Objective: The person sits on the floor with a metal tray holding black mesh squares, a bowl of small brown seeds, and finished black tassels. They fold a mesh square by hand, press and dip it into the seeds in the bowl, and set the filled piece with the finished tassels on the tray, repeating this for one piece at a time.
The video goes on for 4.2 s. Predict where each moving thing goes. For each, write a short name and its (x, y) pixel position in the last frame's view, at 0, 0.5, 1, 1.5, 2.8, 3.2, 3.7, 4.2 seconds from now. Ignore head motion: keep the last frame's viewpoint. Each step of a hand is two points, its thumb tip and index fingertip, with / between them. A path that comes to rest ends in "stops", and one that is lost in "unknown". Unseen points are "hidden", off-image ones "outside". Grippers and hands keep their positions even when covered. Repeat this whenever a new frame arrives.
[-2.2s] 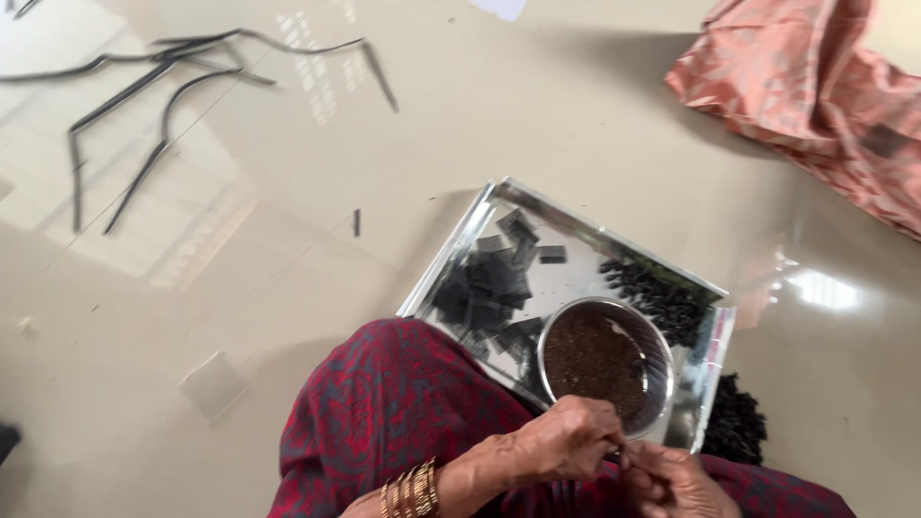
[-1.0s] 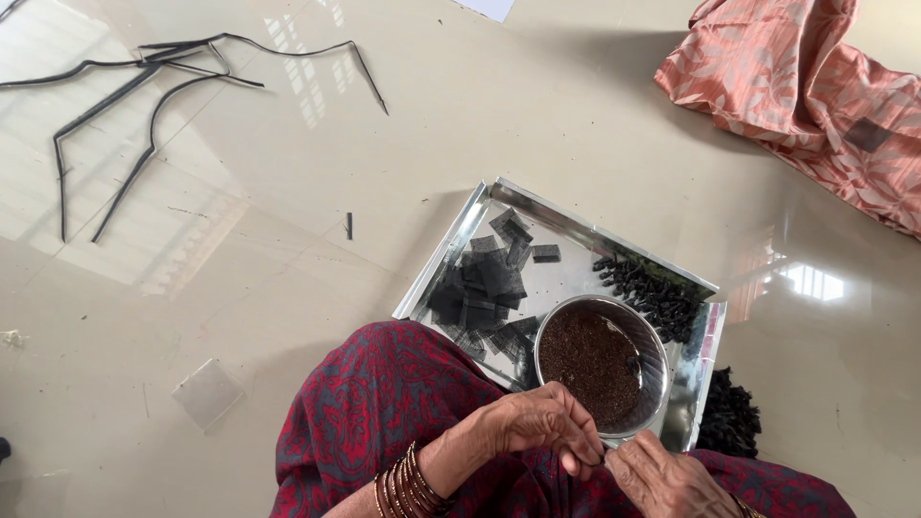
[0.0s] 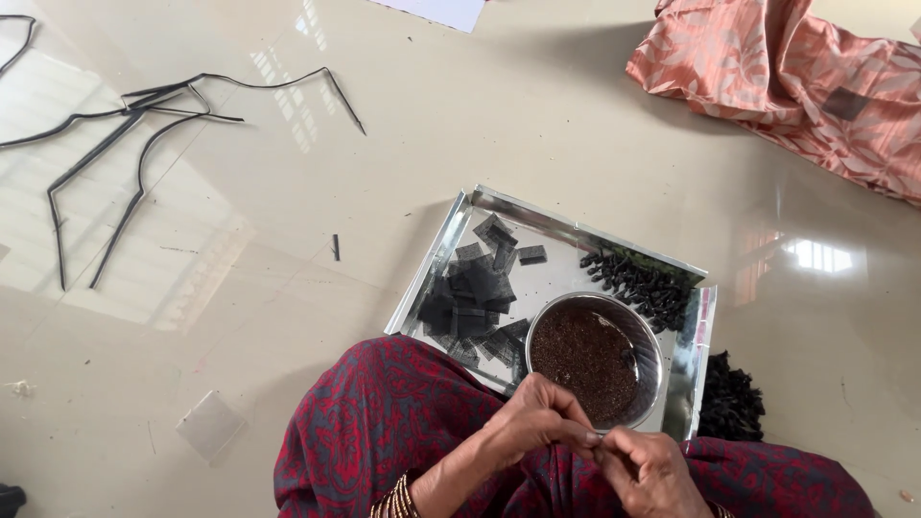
small folded black mesh bundle: (599, 439) (587, 467) (604, 449) (599, 431) (583, 449) (590, 464) (599, 382) hidden
left hand: (590, 435)/(589, 433) (575, 468)/(584, 455) (592, 448)/(604, 442) (581, 429)/(586, 431) (570, 458)/(577, 457) (582, 476)/(583, 468) (596, 376)/(597, 379) (665, 315)/(661, 307)
right hand: (600, 457)/(603, 457) (600, 474)/(605, 472) (616, 447)/(620, 463) (629, 465)/(592, 426) (611, 479)/(597, 448) (599, 486)/(598, 473) (603, 380)/(602, 413) (544, 408)/(542, 415)

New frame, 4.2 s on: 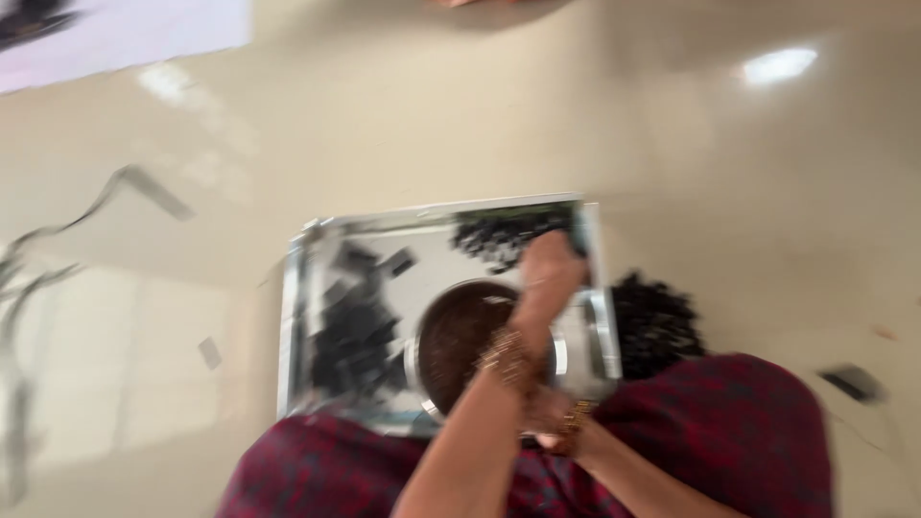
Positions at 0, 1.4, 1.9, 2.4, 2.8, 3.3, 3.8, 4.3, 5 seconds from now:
black mesh square: hidden hidden (365, 407) (339, 389) (333, 388) (343, 392) (375, 388) (408, 396) hidden
left hand: (567, 256)/(558, 251) (393, 400)/(389, 399) (373, 411)/(366, 412) (354, 415)/(334, 417) (347, 406)/(334, 412) (337, 386)/(345, 397) (372, 403)/(371, 389) (393, 405)/(390, 402) (409, 488)/(400, 455)
right hand: (484, 420)/(487, 426) (471, 390)/(488, 407) (475, 393)/(495, 407) (477, 392)/(497, 408) (476, 380)/(494, 373) (480, 430)/(467, 406) (482, 444)/(466, 432) (472, 414)/(470, 408) (475, 405)/(481, 407)

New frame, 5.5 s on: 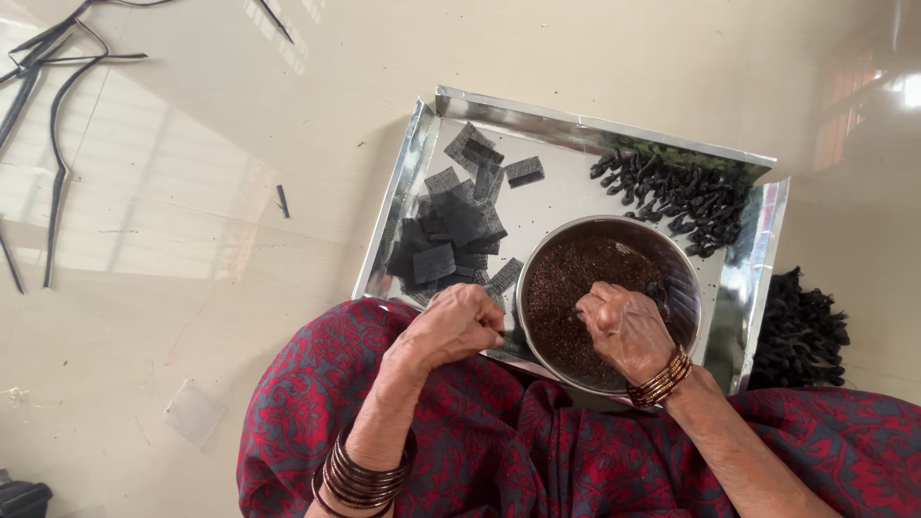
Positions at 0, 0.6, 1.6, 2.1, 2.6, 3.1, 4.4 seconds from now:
black mesh square: hidden (517, 274) (547, 282) (571, 302) (566, 291) (562, 288) (585, 293)
left hand: (499, 337)/(498, 331) (509, 284)/(498, 275) (536, 273)/(544, 279) (571, 295)/(578, 298) (552, 283)/(558, 286) (547, 278)/(552, 285) (374, 269)/(371, 262)
right hand: (586, 309)/(589, 314) (572, 313)/(571, 311) (601, 295)/(596, 288) (590, 301)/(586, 292) (616, 294)/(609, 288) (610, 307)/(606, 300) (601, 286)/(599, 282)

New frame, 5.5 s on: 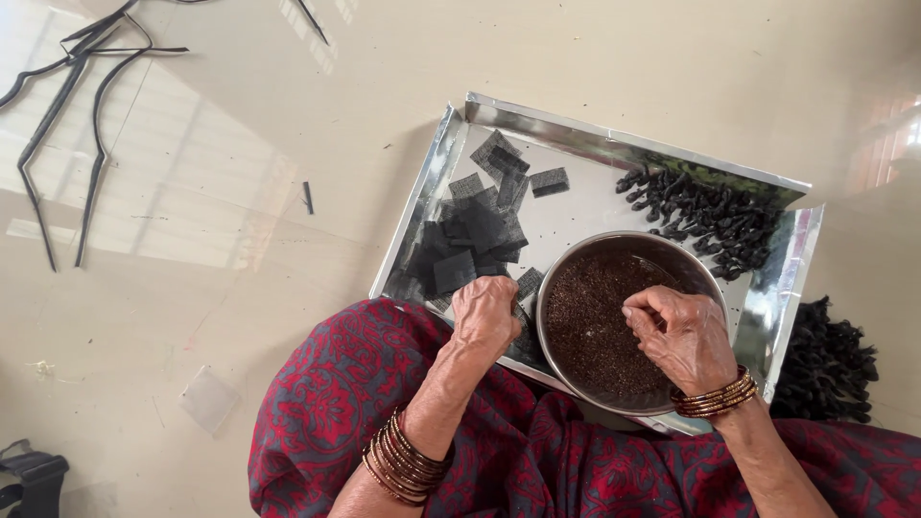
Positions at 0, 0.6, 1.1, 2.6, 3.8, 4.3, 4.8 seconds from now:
black mesh square: (610, 319) (584, 334) (581, 351) (602, 338) (614, 319) (588, 310) (583, 307)
left hand: (505, 320)/(502, 312) (519, 301)/(517, 277) (526, 286)/(523, 288) (586, 324)/(570, 306) (581, 297)/(583, 321) (577, 304)/(577, 315) (574, 304)/(577, 306)
right hand: (628, 310)/(627, 307) (625, 333)/(632, 330) (600, 360)/(605, 338) (615, 325)/(616, 321) (647, 318)/(636, 322) (612, 376)/(623, 361) (641, 377)/(626, 359)

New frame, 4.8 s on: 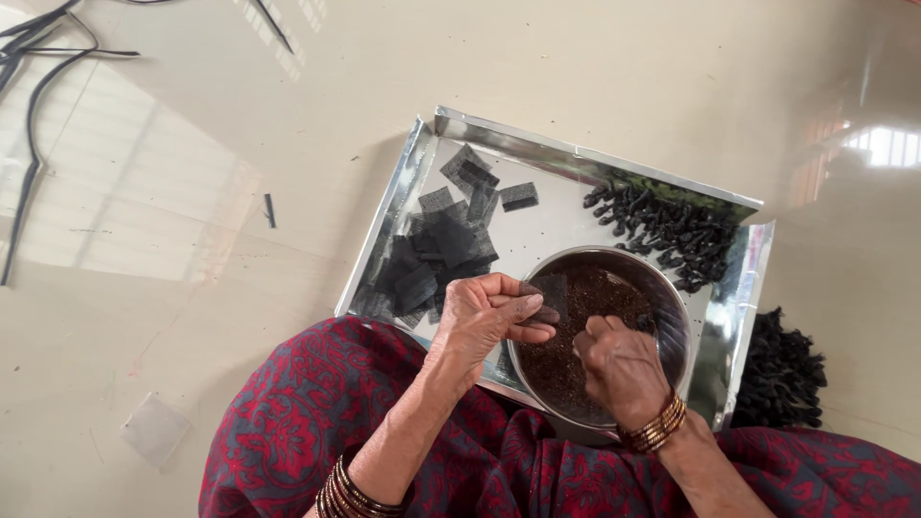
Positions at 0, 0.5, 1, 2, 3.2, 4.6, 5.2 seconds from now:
black mesh square: (544, 299) (559, 332) stops
left hand: (536, 297)/(539, 299) (559, 319)/(564, 322) (555, 318)/(560, 320) (552, 321)/(557, 324) (556, 322)/(555, 324) (543, 329)/(554, 316) (552, 336)/(558, 328)
right hand: (596, 368)/(583, 351) (579, 329)/(577, 330) (605, 312)/(615, 313) (592, 335)/(583, 323) (576, 338)/(569, 333) (564, 343)/(559, 335) (572, 342)/(562, 312)

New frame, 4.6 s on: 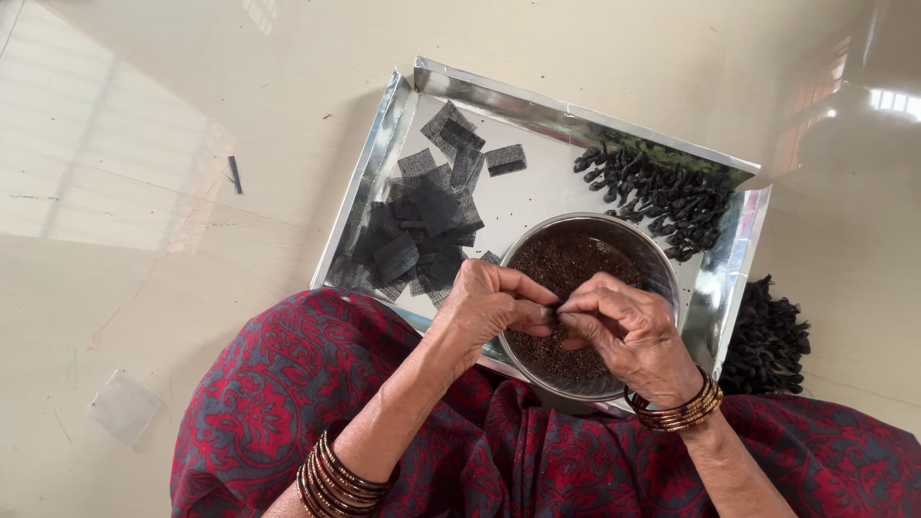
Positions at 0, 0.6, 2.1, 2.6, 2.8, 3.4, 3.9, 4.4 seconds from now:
black mesh square: (555, 312) (561, 314) (577, 325) (587, 329) (600, 336) (591, 344) (602, 348) (602, 364)
left hand: (540, 311)/(552, 298) (550, 318)/(556, 309) (558, 315)/(569, 312) (592, 331)/(587, 327) (606, 345)/(596, 334) (601, 350)/(594, 338) (598, 356)/(589, 345) (594, 370)/(591, 367)
right hand: (563, 325)/(558, 317) (571, 324)/(561, 293) (587, 325)/(586, 315) (605, 335)/(602, 314) (605, 336)/(610, 327) (599, 350)/(601, 333) (614, 343)/(616, 339) (639, 376)/(609, 339)

